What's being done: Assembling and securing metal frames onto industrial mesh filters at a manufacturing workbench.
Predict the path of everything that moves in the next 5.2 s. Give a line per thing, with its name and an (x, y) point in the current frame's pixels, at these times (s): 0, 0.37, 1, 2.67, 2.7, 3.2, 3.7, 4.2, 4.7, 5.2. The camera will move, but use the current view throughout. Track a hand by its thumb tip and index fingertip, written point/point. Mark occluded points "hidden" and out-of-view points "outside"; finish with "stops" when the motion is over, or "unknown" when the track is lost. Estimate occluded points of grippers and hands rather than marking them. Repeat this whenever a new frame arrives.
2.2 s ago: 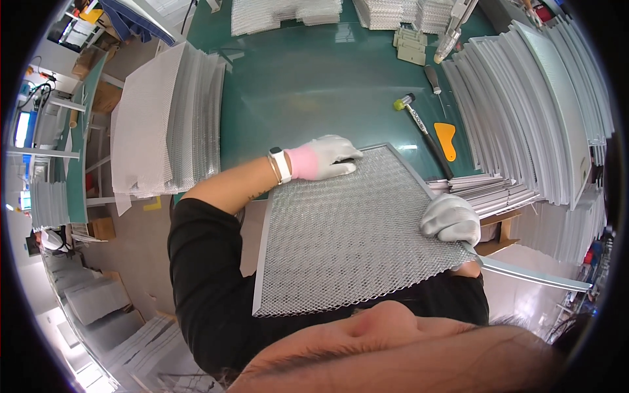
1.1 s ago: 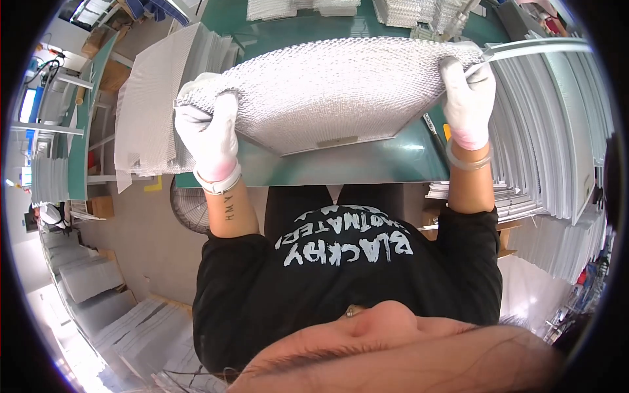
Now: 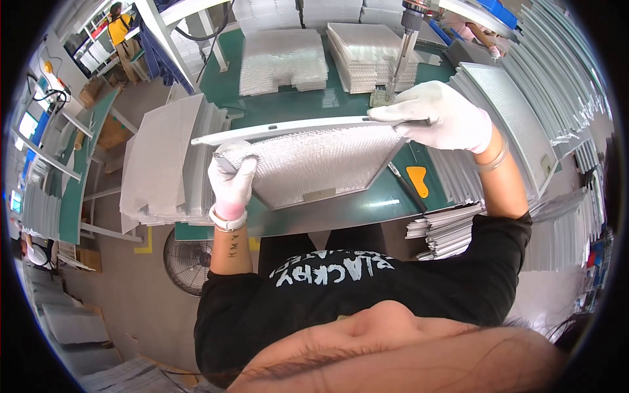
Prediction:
framed metal mesh filter: (314, 162) (311, 169) (312, 157) (309, 168) (310, 168) (276, 149) (289, 144) (291, 148) (295, 142) (295, 163)
mallet with yellow tip: (403, 183) (403, 183) (403, 183) (403, 183) (403, 183) (400, 178) (518, 158) (429, 162) (378, 165) (379, 166)
left hand: (255, 157)/(247, 148) (263, 160)/(254, 149) (252, 138)/(225, 122) (247, 151)/(230, 138) (248, 150)/(231, 137) (378, 147)/(395, 141) (386, 156)/(369, 146) (380, 153)/(366, 144) (386, 182)/(371, 178) (182, 111)/(202, 125)
right hand: (402, 130)/(376, 110) (362, 143)/(336, 130) (345, 128)/(299, 114) (284, 143)/(269, 120) (284, 143)/(267, 117) (405, 191)/(412, 176) (488, 195)/(498, 161) (445, 199)/(441, 172) (388, 170)/(389, 146) (390, 181)/(389, 164)

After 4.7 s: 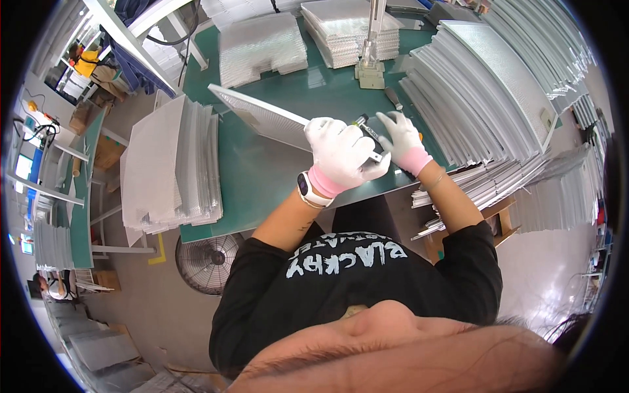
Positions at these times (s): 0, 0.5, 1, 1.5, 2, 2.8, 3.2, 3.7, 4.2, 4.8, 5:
framed metal mesh filter: (283, 124) (287, 145) (345, 167) (521, 75) (511, 73) (504, 68) stops
fine notched mesh sheet: (153, 165) (153, 165) (153, 165) (153, 165) (154, 155) (232, 115) (285, 152) stops
coarse notched mesh sheet: (261, 44) (261, 44) (261, 44) (261, 44) (261, 44) (261, 44) (261, 44) (262, 38) (257, 35) (252, 23) (258, 19)
left hand: (381, 151)/(364, 149) (165, 113)/(187, 123) (224, 94)/(247, 89) (176, 213)/(151, 200) (179, 206)/(163, 191) (280, 199)/(276, 184) (291, 93)/(281, 86) (238, 51)/(220, 46) (228, 72)/(221, 65) (220, 49)/(216, 45) (199, 32)/(214, 23)
right hand: (385, 141)/(382, 117) (387, 151)/(385, 134) (459, 192)/(457, 157) (573, 162)/(573, 142) (558, 126)/(558, 122) (351, 94)/(347, 89) (298, 52)/(311, 46) (288, 38)/(295, 21) (314, 47)/(315, 25) (300, 18)/(302, 7) (306, 5)/outside

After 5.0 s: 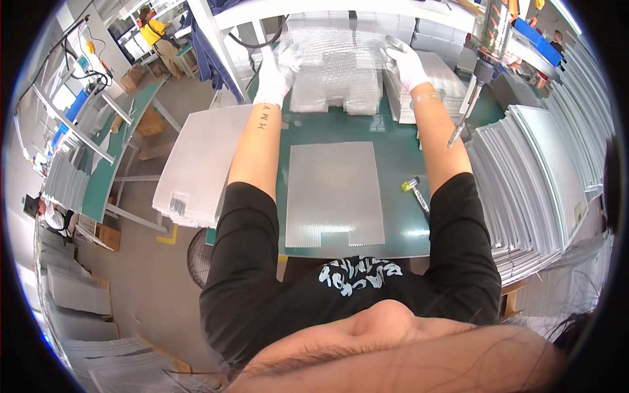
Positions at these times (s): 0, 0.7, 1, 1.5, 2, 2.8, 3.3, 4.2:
coarse notched mesh sheet: (339, 54) (368, 84) (360, 136) (331, 193) (332, 194) (344, 186) (344, 186) hidden
coarse notched mesh sheet: (435, 75) (435, 75) (435, 75) (435, 75) (435, 75) (435, 75) (427, 59) (345, 183)
left hand: (278, 48)/(294, 43) (332, 90)/(323, 75) (292, 135)/(309, 126) (303, 220)/(281, 193) (303, 214)/(284, 187) (311, 213)/(303, 190) (323, 201)/(317, 178) (326, 214)/(304, 187)
right hand: (386, 52)/(385, 40) (445, 88)/(445, 66) (430, 177)/(433, 155) (378, 227)/(387, 206) (370, 224)/(380, 204) (407, 122)/(420, 114) (421, 89)/(448, 72) (391, 210)/(400, 184)

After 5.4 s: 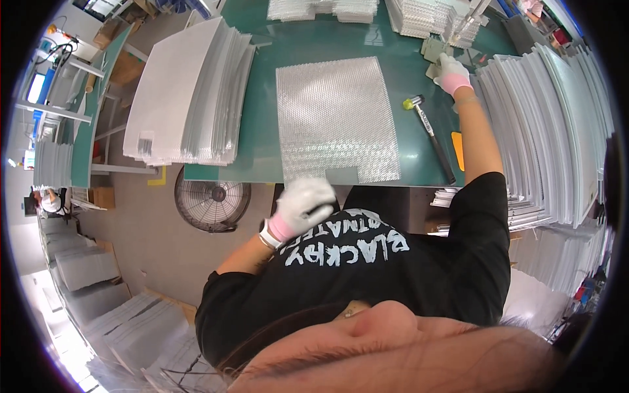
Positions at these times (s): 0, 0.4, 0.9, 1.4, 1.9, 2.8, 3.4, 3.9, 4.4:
coarse notched mesh sheet: (335, 120) (337, 125) (335, 130) (334, 133) (332, 134) (350, 151) (352, 115) (346, 105) (346, 105)
gray-green latch plate: (435, 71) (347, 202) (342, 199) (341, 197) (339, 199) (379, 209) (350, 157) (334, 139) (334, 139)
aluminum frame strip: hidden hidden hidden hidden hidden hidden hidden (478, 213) (348, 206)
left hand: (330, 208)/(332, 191) (316, 183)/(326, 186) (316, 191)/(327, 192) (326, 195)/(336, 199) (333, 198)/(341, 198) (372, 195)/(381, 169) (344, 143)/(357, 123) (373, 220)/(378, 212) (190, 208)/(217, 207)
right hand: (439, 77)/(442, 61) (359, 198)/(358, 189) (349, 196)/(343, 191) (348, 195)/(344, 193) (365, 187)/(361, 195) (386, 193)/(381, 193) (390, 201)/(392, 191) (428, 202)/(426, 197) (471, 208)/(457, 196)

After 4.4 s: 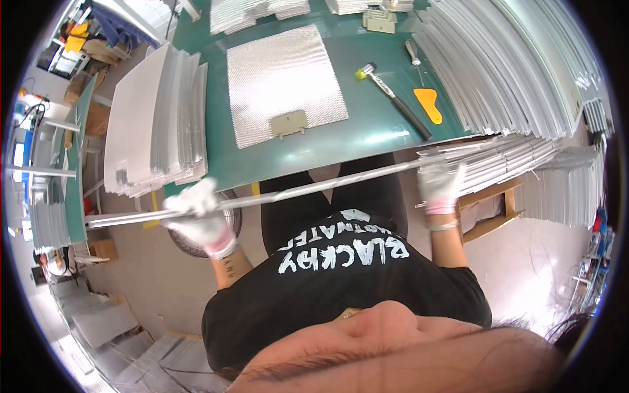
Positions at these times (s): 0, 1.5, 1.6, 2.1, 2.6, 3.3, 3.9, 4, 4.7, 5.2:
coarse notched mesh sheet: (285, 85) (285, 85) (276, 79) (276, 93) (263, 111) (163, 7) outside outside (208, 32) (245, 93)
gray-green latch plate: (288, 123) (288, 123) (276, 119) (284, 126) (283, 141) (230, 140) (236, 53) (238, 56) (250, 141) (273, 152)
aluminum frame strip: (319, 186) (358, 189) (360, 190) (373, 171) (376, 180) (310, 216) (291, 154) (292, 153) (288, 156) (293, 152)
left hand: (162, 221)/(188, 216) (336, 106)/(334, 101) (327, 100)/(334, 97) (336, 131)/(344, 120) (236, 152)/(227, 128) (154, 158)/(152, 131) (191, 95)/(179, 86) (193, 99)/(181, 90) (188, 113)/(185, 107) (229, 139)/(222, 128)
right hand: (457, 159)/(439, 152) (347, 145)/(345, 120) (348, 148)/(347, 123) (332, 97)/(337, 100) (346, 104)/(354, 104) (360, 49)/(361, 45) (354, 27)/(363, 32) (355, 31)/(365, 37) (373, 37)/(366, 20) (362, 82)/(358, 70)

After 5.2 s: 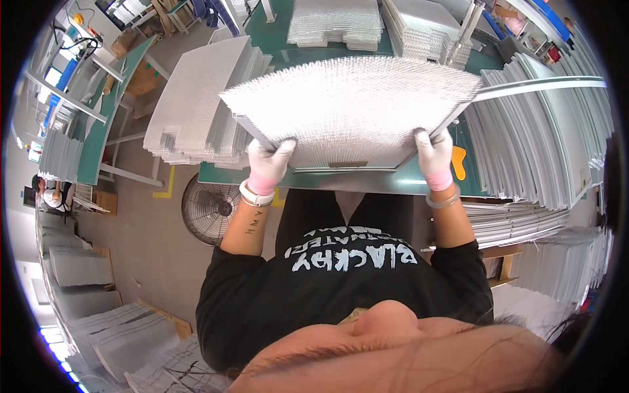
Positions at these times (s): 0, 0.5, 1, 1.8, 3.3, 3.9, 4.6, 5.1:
coarse notched mesh sheet: (349, 113) (347, 127) (355, 213) (379, 212) (366, 112) (365, 114) (369, 115) (367, 109)
gray-green latch plate: (348, 164) (346, 165) (348, 162) hidden (363, 150) (361, 151) (365, 147) (362, 141)
aluminum frame strip: (344, 170) (345, 169) (349, 157) (391, 151) (363, 153) (360, 154) (364, 149) (363, 143)
left hand: (293, 141)/(288, 129) (260, 125)/(264, 102) (308, 197)/(333, 182) (374, 175)/(387, 162) (329, 154)/(302, 130) (317, 156)/(304, 136) (298, 105)/(300, 87) (283, 86)/(277, 84)
right hand: (415, 130)/(415, 118) (444, 103)/(439, 86) (457, 237)/(449, 217) (470, 223)/(470, 219) (459, 99)/(463, 108) (460, 101)/(464, 109) (465, 99)/(459, 92) (454, 94)/(495, 70)

